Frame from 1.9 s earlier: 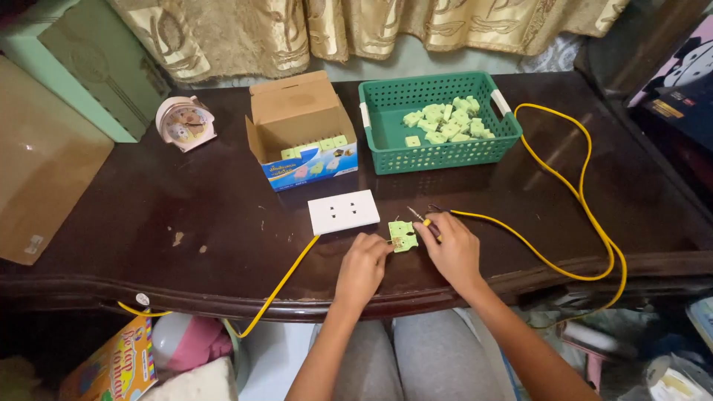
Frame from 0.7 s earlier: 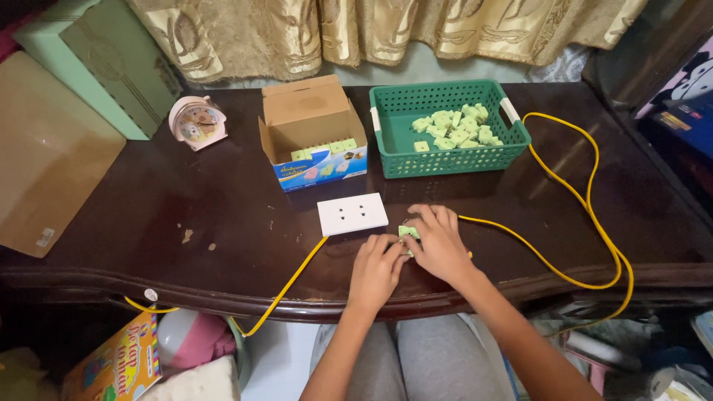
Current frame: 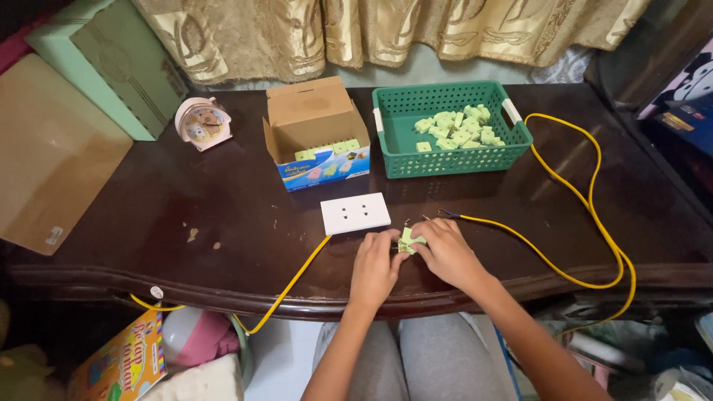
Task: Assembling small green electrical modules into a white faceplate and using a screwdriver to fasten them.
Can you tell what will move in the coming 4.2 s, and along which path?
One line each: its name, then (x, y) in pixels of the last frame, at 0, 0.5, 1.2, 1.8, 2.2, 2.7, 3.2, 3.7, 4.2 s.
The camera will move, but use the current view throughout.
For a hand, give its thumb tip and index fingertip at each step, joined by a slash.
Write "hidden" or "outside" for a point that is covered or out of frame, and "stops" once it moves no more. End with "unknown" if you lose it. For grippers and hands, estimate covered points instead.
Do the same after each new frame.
light green two-pin plug: (409, 242) (406, 245) (406, 243) (421, 243) (424, 245) (412, 235) (393, 238) (396, 235) (400, 229)
left hand: (407, 255)/(398, 238) (381, 236)/(388, 227) (383, 234)/(386, 225) (408, 234)/(406, 225) (403, 240)/(399, 234) (396, 245)/(389, 251) (397, 239)/(388, 240) (393, 238)/(391, 234) (402, 243)/(402, 227)
right hand: (415, 249)/(414, 240) (409, 252)/(407, 248) (406, 255)/(407, 248) (420, 251)/(422, 244) (423, 252)/(424, 245) (418, 236)/(417, 227) (404, 236)/(395, 228) (405, 233)/(396, 228) (410, 233)/(402, 227)

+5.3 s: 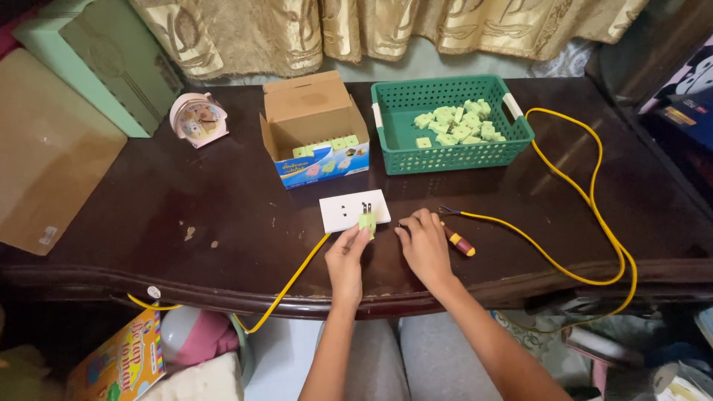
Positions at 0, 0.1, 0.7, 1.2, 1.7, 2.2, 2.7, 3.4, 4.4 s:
light green two-pin plug: (368, 223) (368, 223) (371, 220) (374, 223) (374, 223) (373, 223) (374, 222) (386, 220) (388, 227)
left hand: (368, 230)/(365, 221) (368, 230)/(365, 220) (371, 229)/(367, 221) (376, 232)/(370, 221) (375, 232)/(370, 222) (374, 231)/(370, 221) (375, 230)/(371, 220) (383, 226)/(382, 218) (382, 231)/(390, 225)
right hand: (397, 230)/(402, 224) (396, 231)/(401, 227) (401, 239)/(408, 239) (402, 244)/(408, 240) (398, 242)/(402, 236) (398, 244)/(402, 238) (398, 248)/(398, 243) (391, 248)/(394, 251) (392, 227)/(400, 209)

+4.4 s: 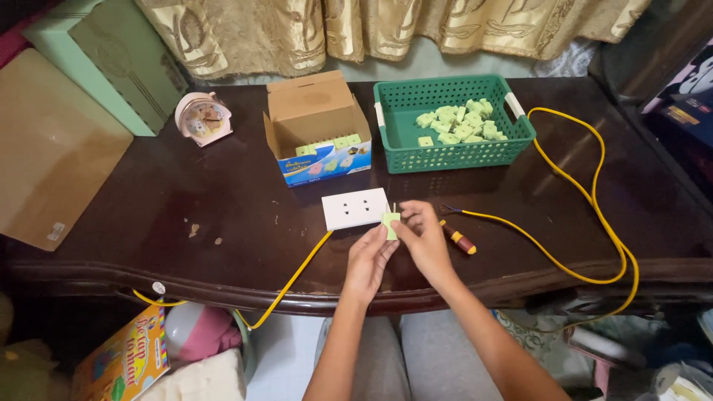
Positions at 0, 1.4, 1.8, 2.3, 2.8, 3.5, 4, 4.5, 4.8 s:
red and yellow screwdriver: (456, 236) (417, 238) (413, 237) (410, 237) (411, 245) (407, 241) (411, 245) stops
left hand: (385, 227)/(392, 222) (381, 226)/(384, 221) (384, 229)/(383, 218) (377, 230)/(377, 218) (381, 234)/(381, 223) stops
right hand: (394, 224)/(402, 206) (406, 243)/(410, 237) (413, 229)/(406, 230) (400, 239)/(398, 238) (402, 252)/(410, 235) (406, 237)/(402, 228) (401, 248)/(409, 240) (398, 246)/(401, 226) (399, 251)/(411, 249)

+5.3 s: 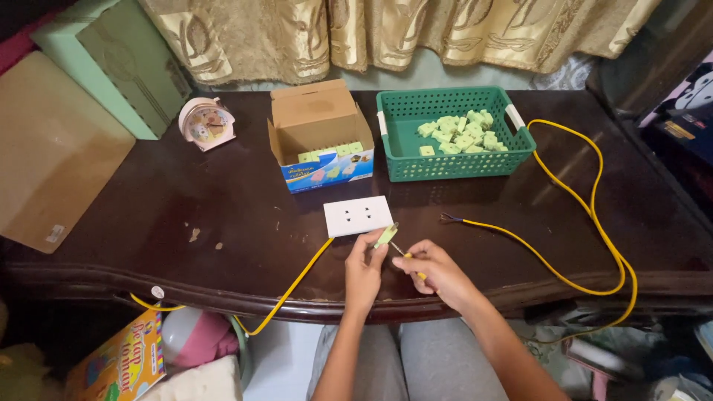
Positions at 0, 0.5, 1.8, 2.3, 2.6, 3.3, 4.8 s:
red and yellow screwdriver: (416, 266) (420, 267) (414, 273) (412, 275) (409, 275) (409, 273) (396, 268)
right hand: (399, 262)/(405, 255) (407, 242)/(402, 266) (404, 246)/(400, 269) (393, 258)/(400, 265) (401, 245)/(391, 270) (399, 245)/(391, 270) (392, 246)/(387, 266)

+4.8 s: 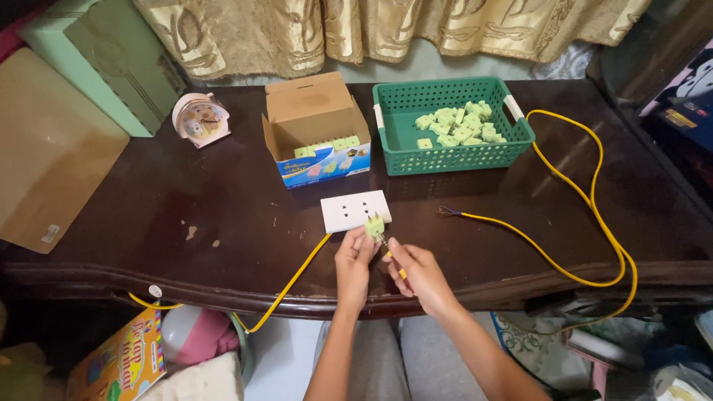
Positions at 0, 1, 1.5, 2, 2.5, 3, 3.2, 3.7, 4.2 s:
light green two-pin plug: (375, 226) (356, 221) (305, 146) hidden hidden hidden hidden hidden hidden
red and yellow screwdriver: (394, 262) (429, 237) (430, 220) (431, 217) stops
left hand: (370, 237)/(372, 224) (357, 226)/(344, 206) (304, 142)/(301, 133) (296, 154)/(294, 157) (304, 153)/(304, 154) (322, 130)/(319, 112) (390, 120)/(389, 125) (413, 153)/(408, 155) (433, 104)/(431, 102)
right hand: (390, 240)/(385, 261) (428, 220)/(419, 235) (433, 221)/(423, 234) (433, 219)/(424, 235) (432, 219)/(424, 234) (432, 219)/(423, 235) (433, 220)/(423, 235) (434, 219)/(427, 234) (436, 216)/(427, 229)

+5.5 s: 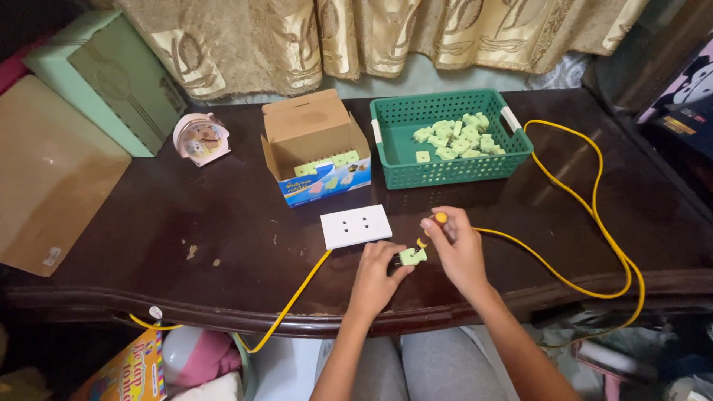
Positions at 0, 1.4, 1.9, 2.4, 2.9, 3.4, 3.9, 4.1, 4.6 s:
red and yellow screwdriver: (430, 231) (411, 234) (417, 230) (413, 235) stops
right hand: (425, 223)/(433, 211) (415, 224)/(404, 217) (426, 219)/(414, 210) (413, 224)/(418, 216) (413, 222)/(403, 214) (418, 227)/(400, 223) (414, 228)/(410, 221) (414, 224)/(401, 218) (408, 227)/(416, 217)

